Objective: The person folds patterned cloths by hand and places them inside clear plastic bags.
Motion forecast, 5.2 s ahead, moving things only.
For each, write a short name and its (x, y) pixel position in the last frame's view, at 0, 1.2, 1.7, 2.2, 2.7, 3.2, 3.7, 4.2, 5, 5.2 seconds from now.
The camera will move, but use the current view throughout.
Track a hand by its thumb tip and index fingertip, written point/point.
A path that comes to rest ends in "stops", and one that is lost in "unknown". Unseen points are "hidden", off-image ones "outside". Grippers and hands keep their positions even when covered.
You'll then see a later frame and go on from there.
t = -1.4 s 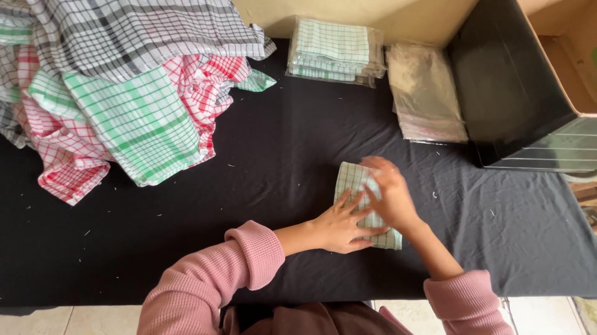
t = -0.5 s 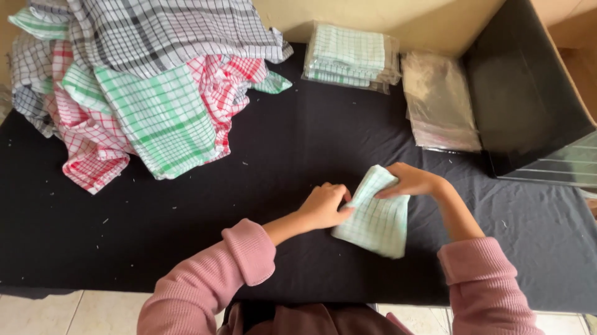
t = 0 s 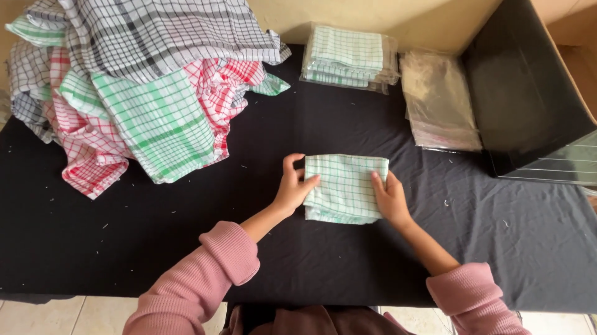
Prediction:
clear plastic bag: (439, 100) (439, 100) (437, 100) (358, 128) (293, 140) (287, 136) (298, 137) (316, 136) (315, 158) (305, 154)
left hand: (319, 177)/(304, 157) (345, 212)/(346, 187) (346, 212)/(347, 188) (315, 150)/(323, 166) (265, 140)/(294, 128) (256, 141)/(287, 125) (239, 152)/(287, 128) (301, 141)/(303, 131) (298, 143)/(301, 148) (250, 144)/(295, 136)
right hand: (373, 170)/(372, 177) (412, 118)/(419, 110) (417, 122)/(419, 122) (333, 168)/(329, 171) (307, 192)/(301, 180) (304, 211)/(313, 171) (344, 162)/(338, 160) (346, 153)/(370, 155) (312, 209)/(314, 157) (327, 178)/(319, 159)

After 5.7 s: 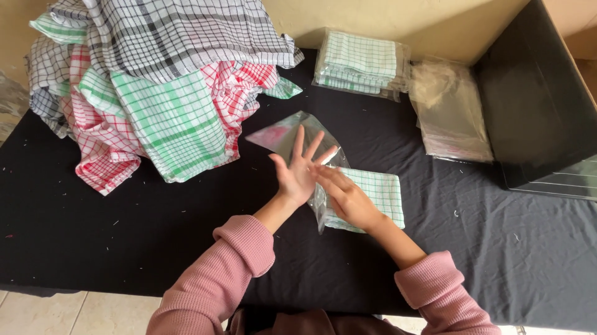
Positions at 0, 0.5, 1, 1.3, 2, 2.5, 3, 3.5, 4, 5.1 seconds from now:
folded green and white checked cloth: (365, 199) (365, 199) (365, 199) (365, 199) (365, 199) (365, 199) (365, 199) (366, 208) (328, 209) (329, 201)
clear plastic bag: (303, 154) (304, 157) (306, 145) (301, 148) (302, 148) (299, 154) (295, 146) (287, 144) (288, 142) (300, 112)
left hand: (265, 156)/(299, 125) (259, 156)/(308, 131) (261, 164)/(308, 130) (266, 147)/(299, 127) (261, 160)/(304, 134) (262, 152)/(304, 132) (251, 147)/(295, 125) (236, 141)/(279, 114) (236, 146)/(282, 111) (248, 154)/(287, 134)
right hand: (332, 191)/(311, 174) (303, 185)/(306, 160) (303, 188)/(302, 158) (309, 198)/(302, 171) (304, 199)/(300, 174) (306, 194)/(303, 177) (360, 184)/(357, 166) (356, 197)/(349, 189) (324, 182)/(326, 189) (337, 171)/(339, 162)

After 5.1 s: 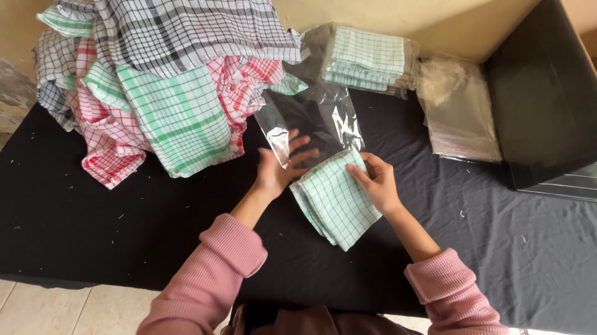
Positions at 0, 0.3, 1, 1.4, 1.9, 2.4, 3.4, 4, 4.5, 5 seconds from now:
folded green and white checked cloth: (336, 197) (340, 192) (343, 194) (343, 204) (341, 204) (335, 213) (339, 204) (341, 196) (340, 194) (339, 191)
clear plastic bag: (308, 107) (318, 108) (311, 112) (304, 140) stops
left hand: (255, 149)/(295, 130) (309, 179)/(307, 145) (315, 178)/(311, 160) (295, 194)/(288, 167) (306, 176)/(316, 167) (310, 167)/(313, 164) (305, 178)/(309, 173) (294, 185)/(310, 170) (291, 189)/(312, 167) (289, 181)/(290, 172)
right hand: (344, 168)/(347, 159) (354, 162)/(356, 154) (345, 165)/(352, 155) (339, 178)/(346, 167) (336, 183)/(347, 167) (322, 208)/(317, 191) (308, 226)/(315, 189) (308, 212)/(315, 181) (305, 206)/(304, 183) (312, 196)/(301, 182)

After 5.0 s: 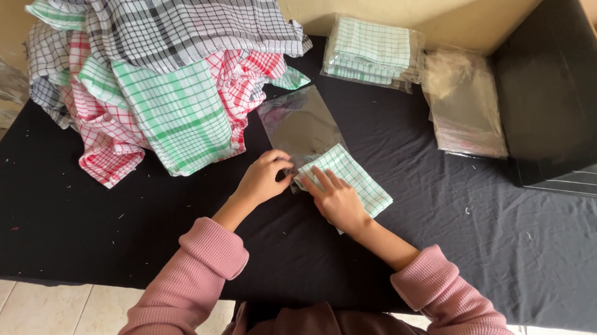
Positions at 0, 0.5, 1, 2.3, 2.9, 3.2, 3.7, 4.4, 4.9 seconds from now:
folded green and white checked cloth: (343, 187) (337, 180) (334, 170) (335, 169) (336, 183) (335, 185) (316, 167) (310, 165) (320, 150)
clear plastic bag: (302, 136) (298, 134) (298, 135) (314, 141) (305, 152) (301, 151) (303, 145) (298, 146) (316, 142)
left hand: (291, 176)/(292, 167) (290, 166)/(289, 165) (293, 168)/(293, 165) (302, 169)/(299, 149) (309, 180)/(293, 189) (327, 183)/(335, 165) (327, 179)/(334, 158) (259, 147)/(297, 163) (290, 132)/(325, 134)
right hand: (315, 192)/(304, 178) (304, 189)/(298, 183) (300, 172)/(298, 164) (352, 161)/(354, 156) (354, 175)/(367, 158) (368, 219)/(348, 195) (334, 191)/(320, 179) (332, 191)/(311, 170) (332, 184)/(319, 155)

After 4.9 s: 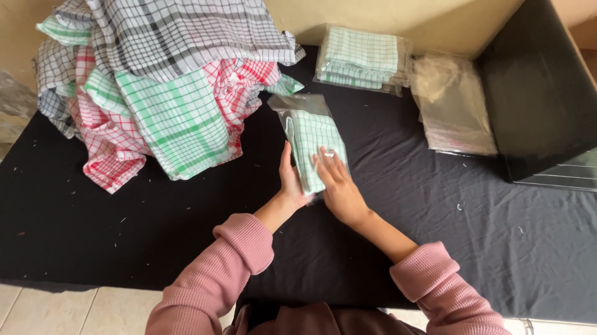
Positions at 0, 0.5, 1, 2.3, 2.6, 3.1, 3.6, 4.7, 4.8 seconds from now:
folded green and white checked cloth: (315, 152) (320, 154) (315, 148) (326, 183) (330, 139) (347, 125) (364, 89) (364, 42) (364, 39)
clear plastic bag: (311, 144) (320, 156) (318, 157) (331, 187) (334, 139) (358, 125) (369, 89) (367, 43) (367, 40)
left hand: (285, 135)/(320, 137) (290, 147)/(322, 144) (282, 152)/(319, 145) (313, 167)/(312, 164) (309, 132)/(311, 124) (320, 116)/(318, 114) (308, 126)/(311, 121) (331, 154)/(334, 145) (321, 146)/(319, 132)
right hand: (328, 185)/(315, 157) (321, 185)/(313, 159) (324, 203)/(310, 179) (353, 176)/(336, 152) (381, 171)/(375, 189) (371, 151)/(373, 152) (383, 101)/(391, 95) (382, 65)/(390, 73) (381, 71)/(397, 67)

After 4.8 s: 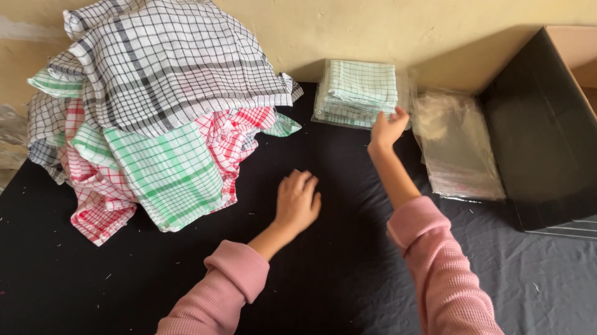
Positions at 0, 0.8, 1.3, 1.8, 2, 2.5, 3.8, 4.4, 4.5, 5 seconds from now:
black and white checked cloth: (173, 67) (178, 70) (191, 93) (253, 172) (277, 167) (311, 198) (329, 211) (330, 213) (332, 210) (335, 208)
left hand: (318, 193)/(316, 180) (222, 107)/(225, 75) (275, 138)/(277, 136) (313, 239)/(315, 235) (266, 224)/(267, 225) (248, 292)/(241, 258) (268, 120)/(270, 116) (264, 148)/(263, 142) (264, 143)/(264, 135) (316, 216)/(315, 206)
right hand: (381, 112)/(397, 108) (359, 204)/(358, 186) (328, 210)/(343, 178) (347, 204)/(348, 194) (412, 199)/(408, 205) (419, 251)/(407, 233) (440, 145)/(439, 144) (408, 138)/(410, 135) (433, 130)/(433, 128) (400, 181)/(399, 177)

